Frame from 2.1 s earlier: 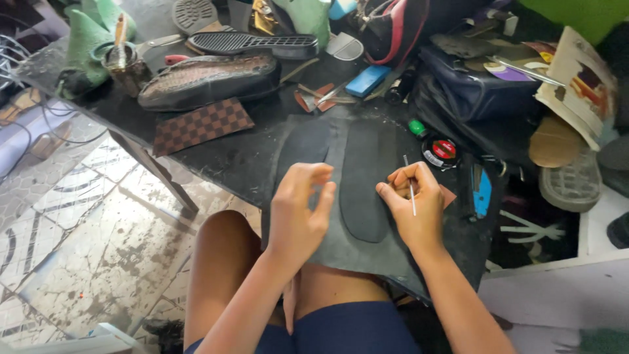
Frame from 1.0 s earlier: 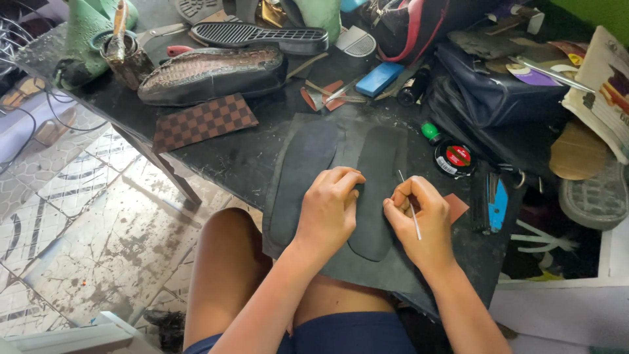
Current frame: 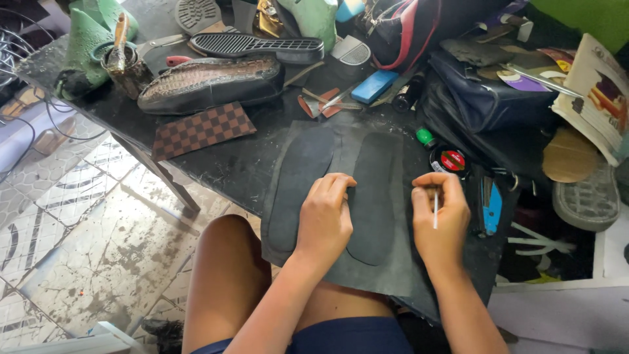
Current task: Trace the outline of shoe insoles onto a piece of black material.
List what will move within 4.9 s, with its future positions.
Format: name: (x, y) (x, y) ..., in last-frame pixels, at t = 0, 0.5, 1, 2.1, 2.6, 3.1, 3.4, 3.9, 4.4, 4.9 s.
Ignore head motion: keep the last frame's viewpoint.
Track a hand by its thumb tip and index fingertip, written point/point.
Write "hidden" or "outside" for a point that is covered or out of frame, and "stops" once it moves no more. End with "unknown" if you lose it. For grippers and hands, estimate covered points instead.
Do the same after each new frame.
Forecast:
thin white pen refill: (435, 207) (494, 222) (449, 210) (414, 212) (418, 209) stops
left hand: (341, 201)/(353, 185) (366, 189)/(378, 174) (378, 204)/(383, 186) (346, 197)/(378, 185) (356, 187)/(366, 155) (358, 185)/(360, 156) (358, 187)/(361, 163) (355, 193)/(365, 174) (341, 239)/(363, 182) (345, 241)/(364, 180)
right hand: (418, 190)/(420, 186) (521, 189)/(497, 182) (435, 186)/(431, 179) (387, 204)/(394, 190) (388, 202)/(393, 187) (389, 205)/(392, 188) (389, 205)/(391, 188) (389, 206)/(391, 189) (388, 204)/(392, 189) (388, 200)/(392, 187)

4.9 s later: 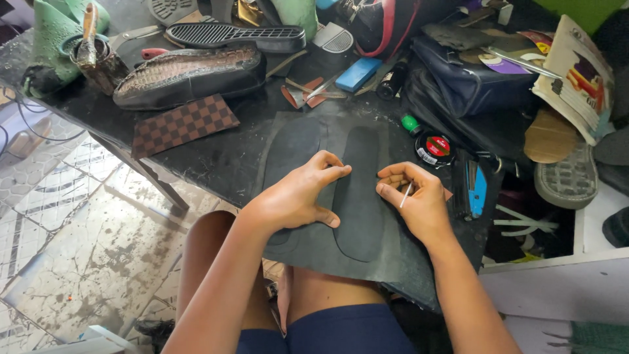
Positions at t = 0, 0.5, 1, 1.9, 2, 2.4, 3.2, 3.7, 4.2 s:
thin white pen refill: (406, 195) (404, 188) (398, 182) stops
left hand: (335, 232)/(352, 169) (303, 179)/(311, 161) (300, 182)/(309, 168) (300, 178)/(310, 166) (300, 179)/(310, 165) (294, 179)/(309, 166) (283, 184)/(308, 168) stops
right hand: (377, 188)/(380, 175) (373, 187)/(379, 175) (366, 183)/(374, 166) stops

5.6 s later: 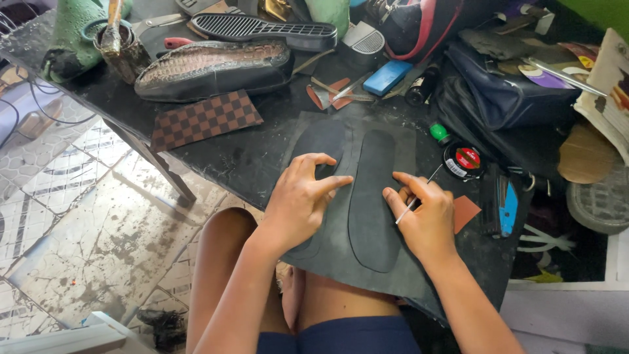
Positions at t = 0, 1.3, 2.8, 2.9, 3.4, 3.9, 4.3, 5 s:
left hand: (329, 194)/(349, 180) (319, 190)/(338, 176) (344, 209)/(339, 166) (344, 209)/(339, 167) (316, 186)/(334, 167) (317, 186)/(335, 166) (317, 187)/(334, 168) (321, 189)/(336, 172)

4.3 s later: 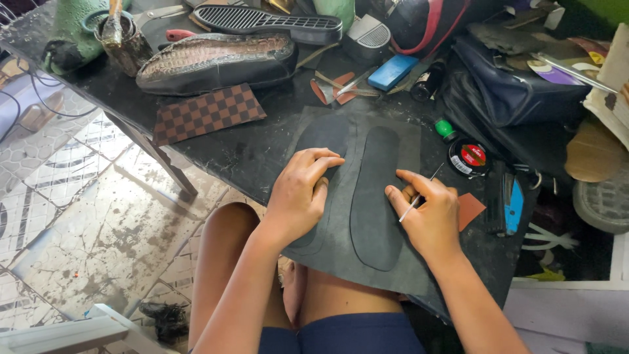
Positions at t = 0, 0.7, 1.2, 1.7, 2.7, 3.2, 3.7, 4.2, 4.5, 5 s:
black insole: (313, 178) (313, 178) (313, 178) (313, 178) (313, 178) (313, 178) (316, 184) (318, 194) stops
thin white pen refill: (421, 193) (424, 195) (424, 194) (424, 195) (434, 196) (431, 197) (416, 193) stops
left hand: (321, 183)/(339, 163) (325, 185)/(341, 167) (326, 183)/(339, 168) (326, 184)/(340, 169) (325, 188)/(337, 176) (326, 189)/(337, 177) (326, 185)/(338, 175) (294, 184)/(312, 168) (299, 202)/(308, 192) (284, 253)/(265, 253)
right hand: (388, 191)/(398, 174) (392, 193)/(403, 176) (391, 192)/(402, 176) (392, 192)/(404, 176) (389, 203)/(397, 176) (390, 206)/(395, 178) (382, 205)/(386, 184) (388, 201)/(387, 183) stops

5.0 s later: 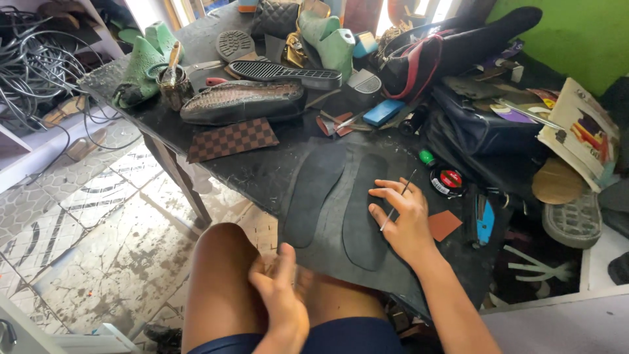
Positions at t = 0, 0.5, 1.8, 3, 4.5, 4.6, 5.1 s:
thin white pen refill: (398, 201) (395, 200) (399, 189) (402, 192) (401, 193) (401, 194) (402, 188)
left hand: (286, 249)/(270, 254) (332, 261)/(335, 265) (338, 269)/(345, 294) (328, 188)/(311, 179) (334, 197)/(317, 187) stops
right hand: (372, 209)/(373, 194) (369, 208)/(370, 193) (375, 197)/(374, 183) stops

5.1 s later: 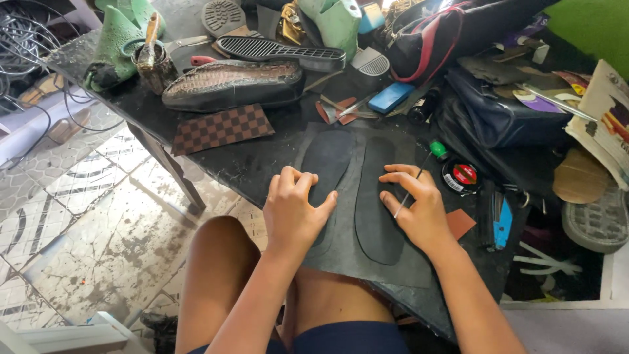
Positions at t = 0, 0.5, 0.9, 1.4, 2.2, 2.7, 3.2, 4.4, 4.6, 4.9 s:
black insole: (321, 183) (322, 183) (318, 188) (319, 185) (318, 184) (288, 163) (301, 176) (315, 182) (312, 176) (294, 172)
left hand: (333, 195)/(315, 184) (340, 197)/(307, 172) (287, 180)/(290, 176) (310, 187)/(293, 174) (336, 209)/(298, 166) (283, 179)/(286, 170) (277, 191)/(282, 181) (298, 198)/(295, 176) (293, 198)/(288, 170) (281, 202)/(275, 168)

